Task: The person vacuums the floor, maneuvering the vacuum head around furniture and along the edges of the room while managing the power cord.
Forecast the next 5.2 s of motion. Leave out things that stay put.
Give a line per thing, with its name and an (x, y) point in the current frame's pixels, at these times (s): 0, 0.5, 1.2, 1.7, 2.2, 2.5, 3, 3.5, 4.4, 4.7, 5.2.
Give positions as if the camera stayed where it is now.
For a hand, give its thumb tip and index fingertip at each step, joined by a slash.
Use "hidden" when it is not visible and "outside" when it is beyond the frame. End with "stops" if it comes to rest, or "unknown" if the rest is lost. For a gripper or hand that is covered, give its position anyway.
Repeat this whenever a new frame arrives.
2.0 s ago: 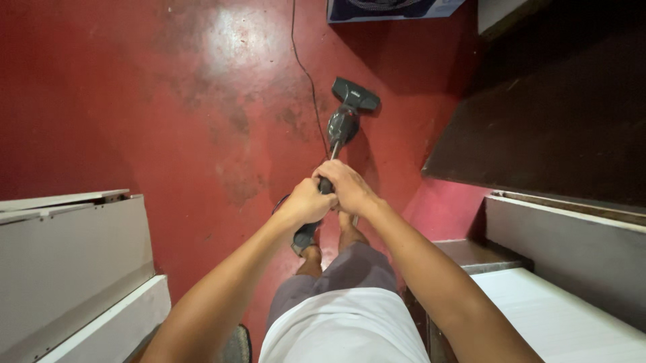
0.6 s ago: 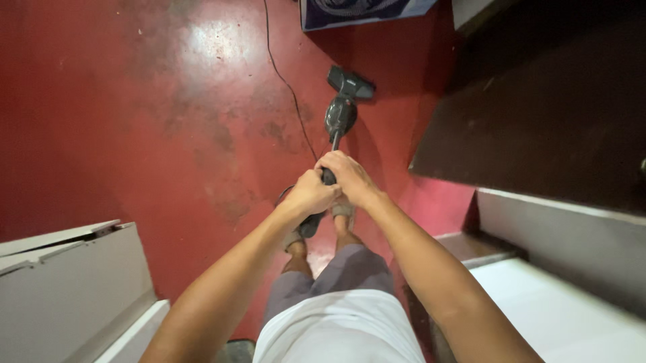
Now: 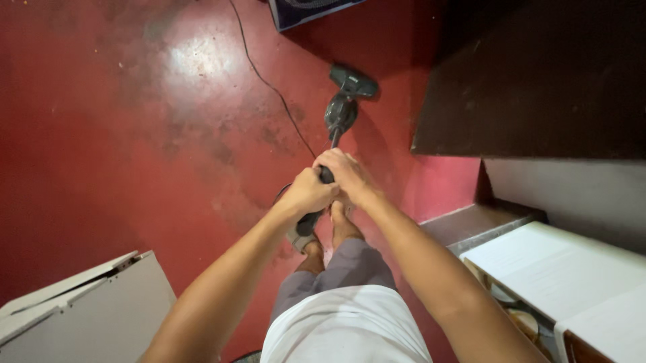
dark gray corded stick vacuum cleaner: (341, 113) (388, 32) (374, 84) (357, 166) (399, 120) (431, 69) (448, 24) (441, 25) (363, 88) (296, 113) (223, 183)
left hand: (337, 188)/(328, 184) (400, 108)/(385, 114) (365, 162)/(352, 160) (331, 241)/(322, 238) (388, 195)/(374, 189) (426, 147)/(414, 153) (456, 95)/(447, 101) (443, 103)/(432, 108) (368, 156)/(365, 162) (324, 205)/(323, 205) (283, 265)/(280, 260)
right hand: (323, 183)/(317, 169) (383, 113)/(375, 98) (351, 157)/(349, 146) (321, 233)/(320, 219) (373, 189)/(367, 177) (415, 143)/(406, 125) (447, 83)/(437, 76) (428, 105)/(428, 80) (354, 133)/(355, 139) (311, 163)/(314, 166) (266, 224)/(267, 228)

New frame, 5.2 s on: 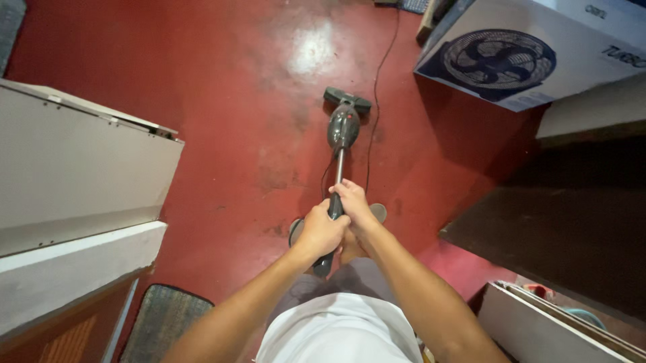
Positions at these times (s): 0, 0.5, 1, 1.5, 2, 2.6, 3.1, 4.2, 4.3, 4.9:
dark gray corded stick vacuum cleaner: (343, 128) (341, 120) (379, 49) (379, 73) (363, 180) (339, 223) (333, 158) (330, 171) (329, 181) (286, 128)
left hand: (345, 219)/(342, 215) (349, 194)/(345, 194) (401, 114)/(395, 113) (398, 148)/(395, 146) (381, 253)/(377, 252) (373, 288)/(372, 291) (376, 214)/(373, 220) (375, 220)/(374, 224) (376, 231)/(375, 235) (341, 166)/(345, 176)
right hand: (334, 185)/(332, 188) (336, 176)/(334, 179) (380, 106)/(377, 103) (386, 145)/(375, 127) (368, 247)/(357, 237) (346, 264)/(339, 258) (375, 224)/(348, 209) (378, 235)/(354, 227) (380, 241)/(354, 237) (346, 181)/(321, 179)

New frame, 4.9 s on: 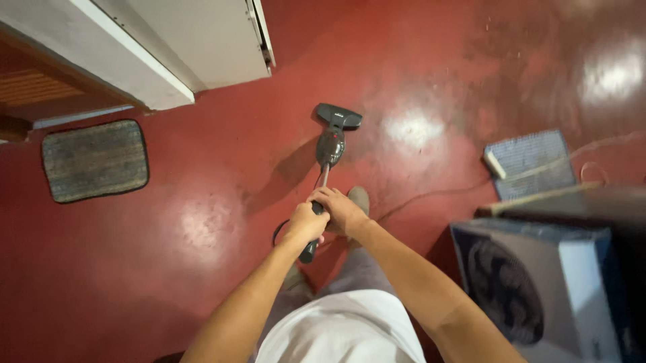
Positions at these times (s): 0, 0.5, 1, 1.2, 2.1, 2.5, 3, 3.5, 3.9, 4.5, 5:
dark gray corded stick vacuum cleaner: (330, 147) (358, 71) (356, 104) (347, 137) (370, 131) (405, 70) (421, 43) (409, 107) (411, 119) (489, 53) (517, 23)
left hand: (328, 212)/(323, 220) (371, 136)/(366, 145) (365, 174)/(358, 175) (351, 209)/(344, 210) (365, 194)/(358, 196) (403, 132)/(395, 137) (427, 103)/(414, 106) (388, 169)/(382, 167) (383, 176)/(377, 177) (463, 114)/(452, 117) (498, 81)/(486, 85)
right hand: (320, 224)/(307, 203) (363, 150)/(351, 128) (356, 176)/(345, 162) (344, 215)/(332, 197) (355, 204)/(346, 178) (391, 139)/(382, 118) (413, 110)/(405, 96) (378, 173)/(376, 152) (375, 181)/(374, 153) (451, 115)/(449, 94) (485, 86)/(490, 64)

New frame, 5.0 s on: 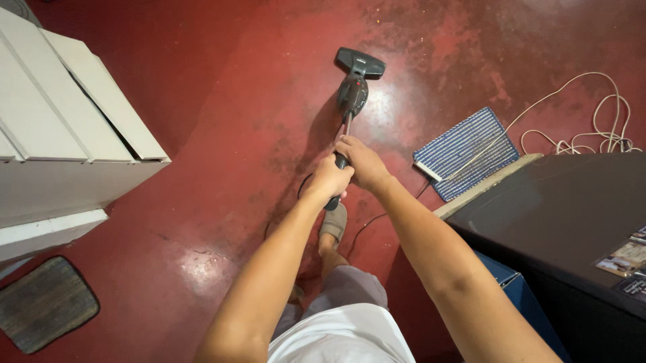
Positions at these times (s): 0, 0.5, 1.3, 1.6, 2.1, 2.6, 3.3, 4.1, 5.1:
dark gray corded stick vacuum cleaner: (352, 97) (322, 145) (246, 198) (266, 153) (297, 65) (293, 73) (281, 160) (338, 48) (235, 196)
left hand: (352, 168)/(345, 169) (313, 222)/(303, 216) (248, 273)/(243, 264) (276, 230)/(271, 230) (316, 142)/(310, 144) (310, 148)/(305, 148) (273, 234)/(270, 224) (339, 124)/(331, 120) (239, 270)/(237, 264)
right hand: (343, 174)/(337, 154) (299, 220)/(291, 205) (234, 279)/(222, 264) (262, 235)/(252, 219) (301, 150)/(293, 134) (296, 156)/(289, 142) (264, 237)/(255, 216) (326, 122)/(320, 110) (233, 275)/(213, 261)

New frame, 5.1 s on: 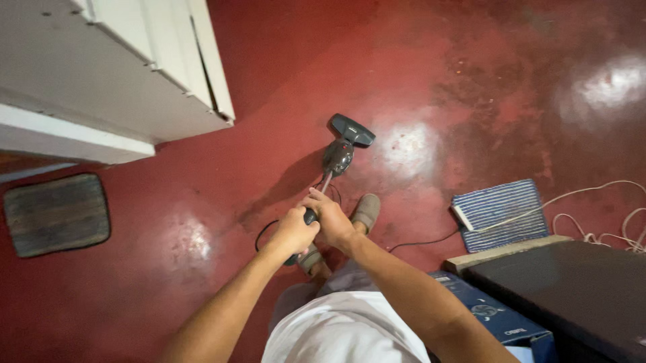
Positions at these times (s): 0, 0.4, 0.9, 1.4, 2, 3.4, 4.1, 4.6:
dark gray corded stick vacuum cleaner: (337, 157) (344, 132) (396, 45) (414, 7) (394, 73) outside outside (435, 14)
left hand: (317, 224)/(311, 220) (338, 198)/(330, 195) (403, 116)/(389, 113) (423, 77)/(412, 81) (396, 135)/(383, 137) (469, 10)/(457, 21) (469, 14)/(460, 26) (435, 75)/(420, 81)
right hand: (308, 226)/(298, 207) (325, 208)/(319, 186) (390, 113)/(384, 99) (411, 72)/(407, 62) (378, 142)/(373, 128) (452, 16)/(451, 6) (450, 24)/(448, 14) (419, 84)/(413, 70)

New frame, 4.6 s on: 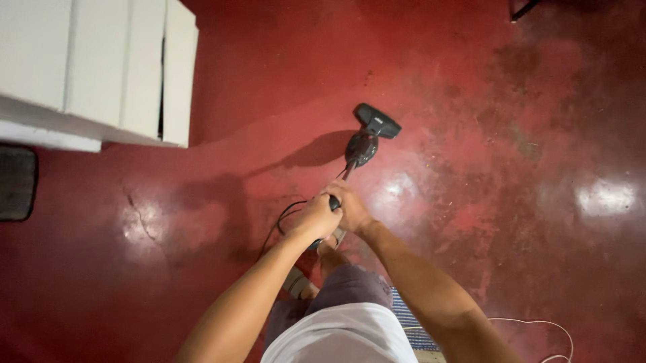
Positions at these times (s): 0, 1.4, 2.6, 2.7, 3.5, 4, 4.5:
dark gray corded stick vacuum cleaner: (361, 148) (298, 116) (260, 233) (252, 240) (267, 145) (267, 128) (267, 131)
left hand: (341, 210)/(331, 205) (314, 186)/(300, 180) (268, 299)/(258, 293) (264, 304)/(259, 301) (293, 199)/(291, 193) (295, 180)/(298, 187) (293, 187)/(294, 196)
right hand: (324, 212)/(321, 197) (298, 193)/(294, 180) (256, 304)/(240, 296) (252, 311)/(236, 301) (284, 214)/(273, 201) (290, 202)/(279, 185) (279, 199)/(269, 186)

